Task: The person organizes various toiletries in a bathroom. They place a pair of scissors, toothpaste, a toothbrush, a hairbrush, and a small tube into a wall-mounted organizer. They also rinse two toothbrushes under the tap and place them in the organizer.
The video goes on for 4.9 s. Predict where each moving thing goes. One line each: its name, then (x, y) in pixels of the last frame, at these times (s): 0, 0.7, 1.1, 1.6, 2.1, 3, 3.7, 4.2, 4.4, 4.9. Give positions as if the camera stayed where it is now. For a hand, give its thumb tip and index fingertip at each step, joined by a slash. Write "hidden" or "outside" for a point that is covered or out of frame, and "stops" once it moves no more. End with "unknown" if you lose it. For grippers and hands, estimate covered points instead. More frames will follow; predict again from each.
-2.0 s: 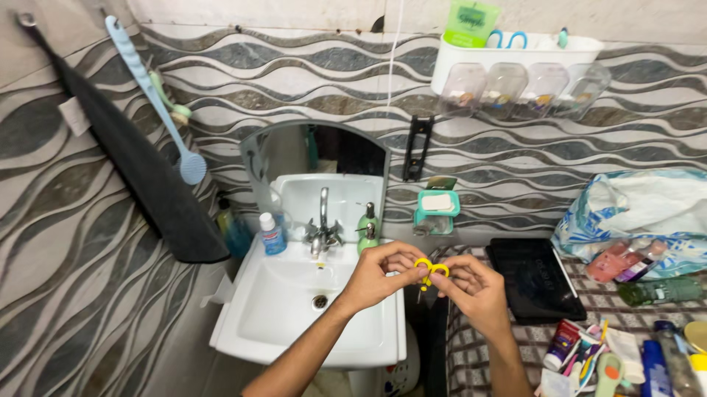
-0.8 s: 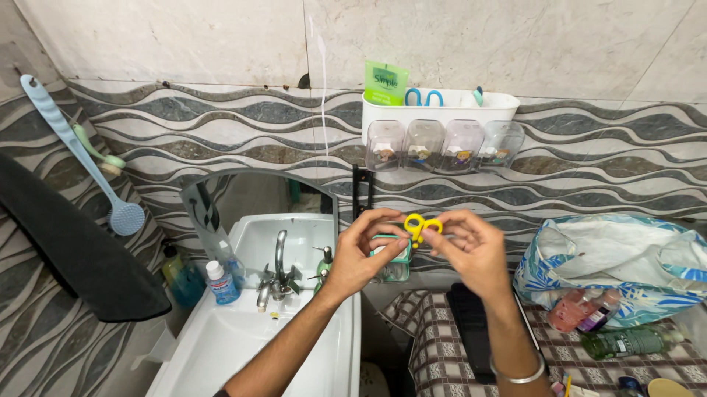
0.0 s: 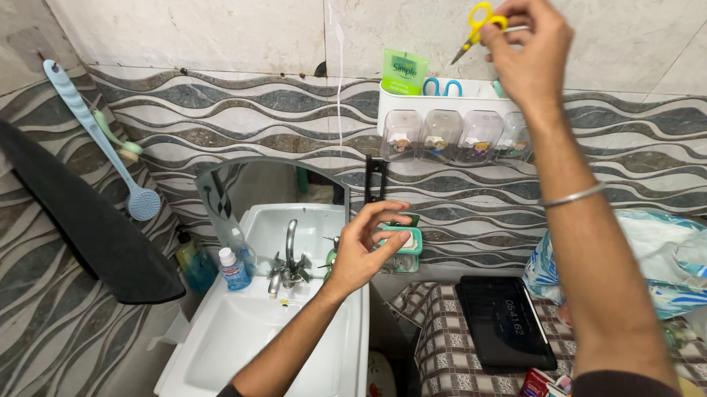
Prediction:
small yellow scissors: (477, 33) (437, 88) (440, 97) stops
red and purple Colgate toothpaste tube: (537, 384) (537, 384) (537, 384) (537, 384) (537, 384) (537, 384) (522, 385) outside outside outside
left hand: (405, 236)/(401, 207) (367, 252)/(364, 228) (356, 271)/(354, 249) (398, 351)/(404, 330) outside outside outside/(519, 374) outside outside outside
right hand: (488, 30)/(496, 14) (447, 80)/(456, 77) (482, 75)/(484, 67) (505, 345)/(518, 323) outside outside outside outside/(570, 384) outside outside

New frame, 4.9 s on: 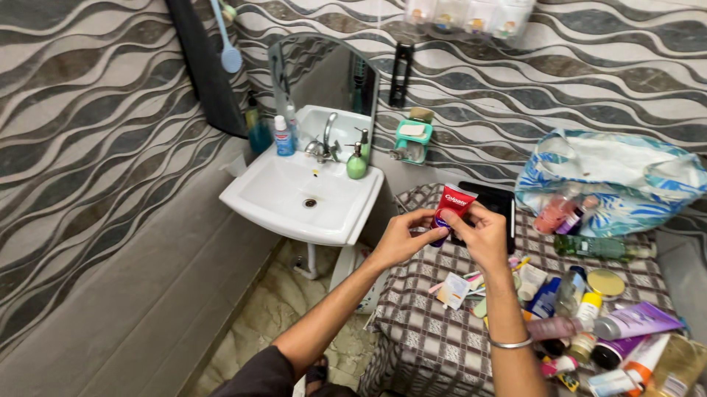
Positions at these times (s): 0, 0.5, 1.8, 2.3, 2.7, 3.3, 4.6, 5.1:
red and purple Colgate toothpaste tube: (449, 214) (360, 174) (404, 17) outside outside outside outside outside
left hand: (443, 232)/(443, 216) (356, 186)/(359, 171) (399, 30)/(403, 16) outside outside outside outside outside
right hand: (445, 215)/(446, 207) (362, 170)/(362, 162) outside outside outside outside outside outside

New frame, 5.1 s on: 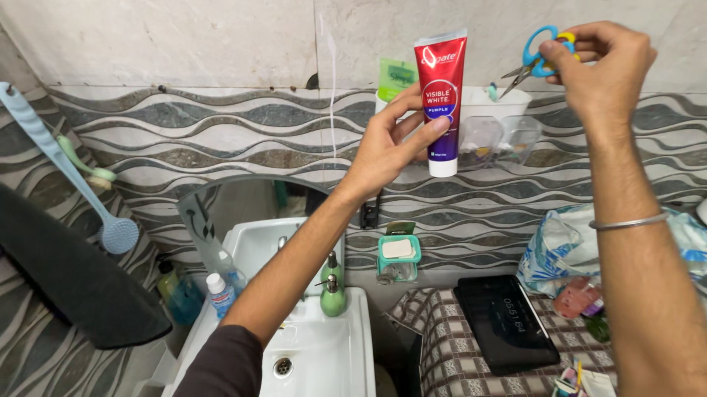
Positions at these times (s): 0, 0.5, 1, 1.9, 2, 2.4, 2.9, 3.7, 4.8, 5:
small yellow scissors: (558, 46) hidden hidden (524, 89) (518, 89) (517, 102) stops
blue-handled scissors: (536, 63) hidden hidden (507, 98) (502, 98) (519, 105) stops
red and purple Colgate toothpaste tube: (441, 103) (420, 107) (409, 86) (468, 61) (467, 57) (469, 51) (473, 50) (437, 86) (440, 87) (442, 89)
left hand: (436, 127)/(439, 114) (405, 93)/(408, 76) (419, 108)/(414, 83) (470, 82)/(459, 55) (469, 80)/(459, 52) (472, 71)/(461, 42) (432, 56)/(426, 16) (381, 88)/(382, 58) (367, 104)/(374, 83) (370, 106)/(377, 87)

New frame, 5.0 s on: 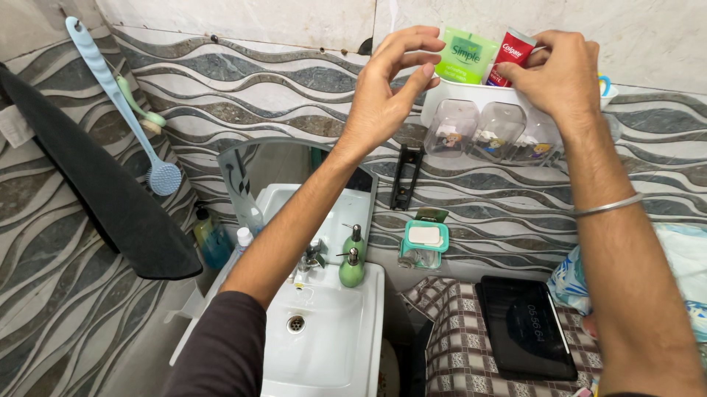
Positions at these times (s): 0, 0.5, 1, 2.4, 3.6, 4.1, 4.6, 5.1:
red and purple Colgate toothpaste tube: (509, 61) (515, 74) stops
left hand: (430, 68)/(441, 48) (435, 90)/(444, 70) (420, 240)/(431, 225) outside outside outside outside outside
right hand: (504, 70)/(528, 54) (519, 72)/(539, 50) (498, 247)/(504, 247) outside outside outside outside outside

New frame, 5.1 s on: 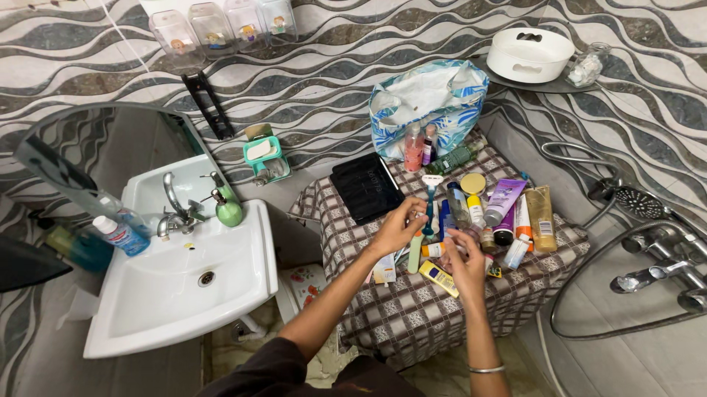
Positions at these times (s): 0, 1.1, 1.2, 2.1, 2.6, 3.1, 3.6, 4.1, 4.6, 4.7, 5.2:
teal and white razor: (430, 203) (404, 215) (388, 215) (253, 210) (274, 186) (285, 115) outside outside outside outside outside
left hand: (426, 219)/(423, 204) (404, 237)/(399, 224) (391, 238)/(383, 225) (249, 234)/(245, 219) (268, 207)/(266, 195) (280, 146)/(273, 132) (252, 130)/(245, 118) (233, 126)/(228, 114) (243, 126)/(238, 113) stops
right hand: (448, 241)/(447, 232) (412, 247)/(410, 234) (404, 246)/(403, 232) (246, 227)/(257, 217) (270, 200)/(280, 193) (288, 129)/(293, 122) outside outside outside outside outside

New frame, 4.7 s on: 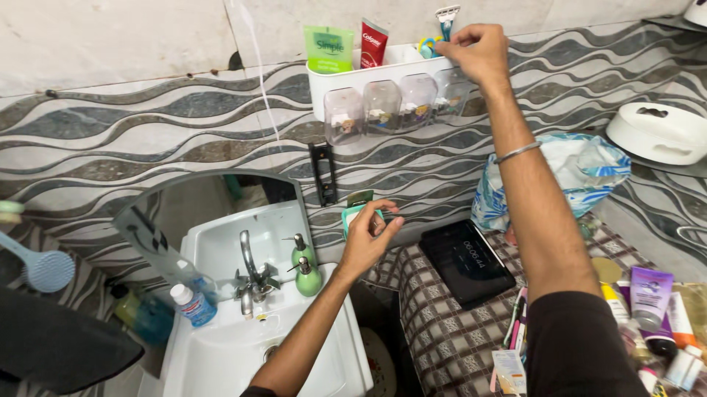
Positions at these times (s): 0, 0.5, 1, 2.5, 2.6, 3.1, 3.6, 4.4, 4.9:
teal and white razor: (446, 31) (455, 37) (454, 43) hidden hidden hidden hidden hidden hidden
pale green hairbrush: (540, 339) (540, 339) (540, 339) (540, 339) (540, 339) (540, 339) (540, 339) (577, 333) (586, 332)
left hand: (401, 222)/(395, 207) (399, 222)/(392, 207) (398, 234)/(390, 217) outside outside outside outside/(543, 386) (583, 368)/(572, 355) (636, 389)/(629, 379)
right hand: (440, 47)/(453, 44) (440, 45)/(456, 51) (447, 57)/(460, 44) outside outside outside (564, 394)/(575, 384) (613, 336)/(592, 326) (652, 352)/(629, 339)

